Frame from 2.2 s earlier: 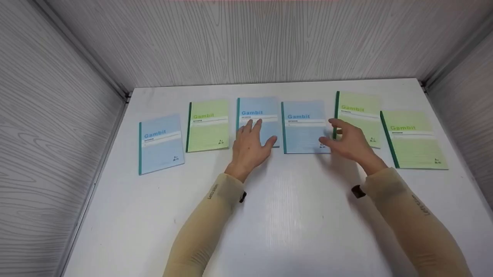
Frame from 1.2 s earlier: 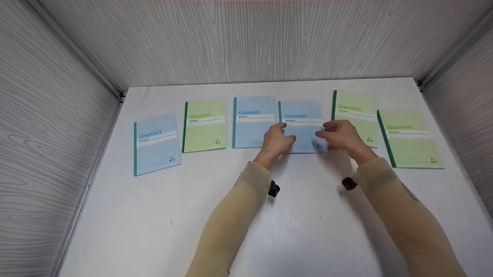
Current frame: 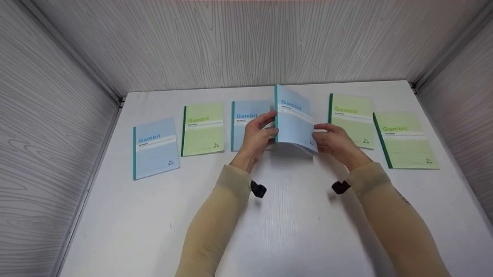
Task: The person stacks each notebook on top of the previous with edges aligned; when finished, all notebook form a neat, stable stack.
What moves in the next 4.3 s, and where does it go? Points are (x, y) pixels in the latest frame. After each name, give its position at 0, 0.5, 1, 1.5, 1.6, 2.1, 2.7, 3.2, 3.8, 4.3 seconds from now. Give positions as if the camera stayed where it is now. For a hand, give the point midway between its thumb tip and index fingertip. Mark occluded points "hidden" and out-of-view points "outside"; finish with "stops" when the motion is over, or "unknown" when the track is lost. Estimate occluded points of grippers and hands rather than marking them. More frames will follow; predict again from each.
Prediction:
blue Gambit notebook: (295, 119) (273, 117) (254, 124) stops
left hand: (274, 118) (249, 121) (231, 129) (230, 130) (230, 130) (234, 129) (306, 128) (332, 125) (331, 123) (319, 124)
right hand: (309, 127) (292, 121) (270, 126) (270, 127) (270, 128) (272, 127) (361, 123) (369, 128) (368, 128) (362, 125)

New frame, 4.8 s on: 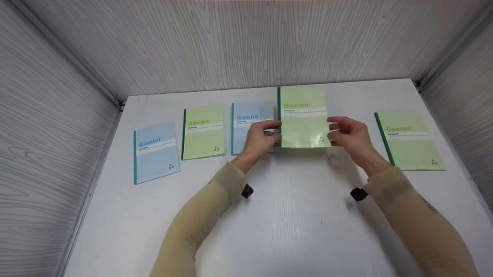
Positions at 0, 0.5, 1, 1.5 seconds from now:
green Gambit notebook: (303, 116) (255, 124) (252, 126) (252, 126)
left hand: (277, 126) (231, 132) stops
right hand: (323, 123) (273, 128) (269, 131) (271, 132)

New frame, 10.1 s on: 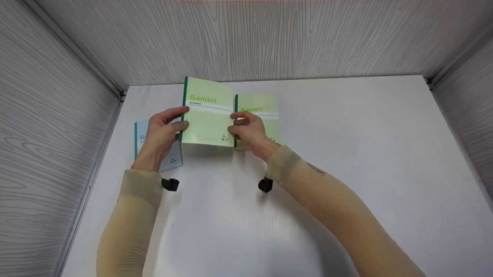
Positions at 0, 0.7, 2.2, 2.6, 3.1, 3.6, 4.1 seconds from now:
green Gambit notebook: (209, 112) (256, 118) stops
left hand: (187, 112) (233, 119) (196, 130) (153, 141) (143, 146) (136, 146) unknown
right hand: (226, 120) (273, 120) (245, 116) (195, 146) (177, 152) (178, 153) unknown

